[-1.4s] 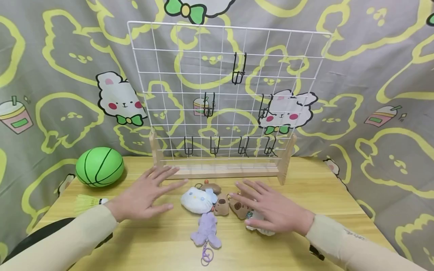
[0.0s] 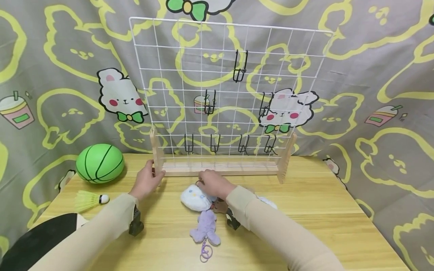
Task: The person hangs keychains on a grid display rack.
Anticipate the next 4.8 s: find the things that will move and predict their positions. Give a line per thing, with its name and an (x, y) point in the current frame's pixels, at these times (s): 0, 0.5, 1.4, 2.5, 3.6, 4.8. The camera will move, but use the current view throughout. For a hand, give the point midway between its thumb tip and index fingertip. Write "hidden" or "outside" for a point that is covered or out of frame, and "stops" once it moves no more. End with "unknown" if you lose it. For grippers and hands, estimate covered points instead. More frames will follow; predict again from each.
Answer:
brown capybara plush keychain: hidden hidden hidden hidden (207, 190) (242, 117)
right hand: (197, 184) (197, 188) (200, 188) (201, 183) (207, 168) (251, 83)

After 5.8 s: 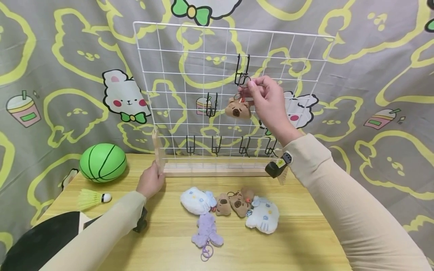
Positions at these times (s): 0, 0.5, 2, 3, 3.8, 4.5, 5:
right hand: (248, 83) (258, 96) (200, 189) (202, 195) (202, 195) (205, 188) (200, 192)

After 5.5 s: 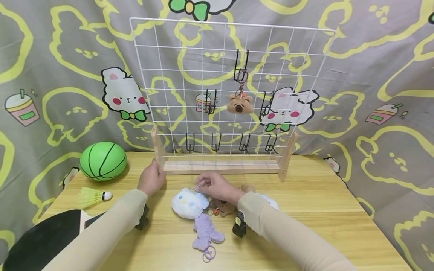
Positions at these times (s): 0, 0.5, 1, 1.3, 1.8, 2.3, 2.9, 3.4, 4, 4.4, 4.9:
white cat plush keychain: (189, 204) (188, 205) (198, 186) (203, 179) (204, 151) (205, 141) (209, 137) stops
right hand: (195, 190) (197, 183) (202, 168) (208, 155) (216, 126) (216, 116) (217, 118) (226, 122) (245, 152) (251, 197) (248, 210)

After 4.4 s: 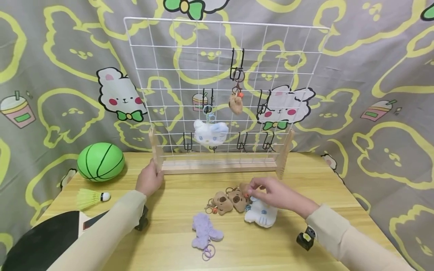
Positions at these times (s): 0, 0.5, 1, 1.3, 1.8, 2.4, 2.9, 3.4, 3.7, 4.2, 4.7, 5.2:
white cat plush keychain: (261, 213) (261, 213) (261, 213) (259, 219) (262, 221) (266, 222) (270, 224) (268, 225) (265, 224) (260, 199) (263, 171) (264, 143)
right hand: (249, 195) (246, 208) (239, 201) (242, 206) (243, 203) (248, 203) (251, 198) (256, 194) (257, 191) (264, 176) (273, 147) (279, 114)

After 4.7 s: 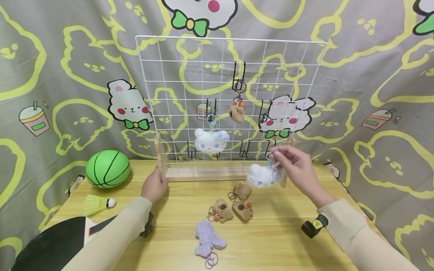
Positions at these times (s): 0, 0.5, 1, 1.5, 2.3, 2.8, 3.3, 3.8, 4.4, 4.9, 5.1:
white cat plush keychain: (264, 176) (265, 149) (263, 144) (263, 143) (263, 140) stops
brown capybara plush keychain: (223, 211) (223, 211) (223, 211) (223, 211) (223, 211) (223, 211) (223, 211) (223, 211) (224, 218) stops
right hand: (274, 154) (279, 122) (277, 116) (274, 119) (284, 119) (280, 130) (227, 179) (212, 208) (213, 213) (215, 212) (213, 209)

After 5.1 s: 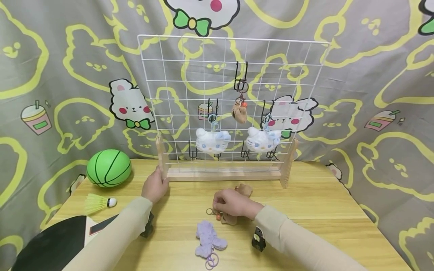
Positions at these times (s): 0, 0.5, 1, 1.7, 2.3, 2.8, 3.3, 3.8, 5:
brown capybara plush keychain: (229, 219) (220, 218) (205, 206) (189, 181) (188, 179) (190, 181) (193, 173) (194, 169) (194, 169)
right hand: (214, 210) (209, 199) (203, 187) (196, 161) (193, 161) (194, 163) (199, 172) (205, 209) (209, 268)

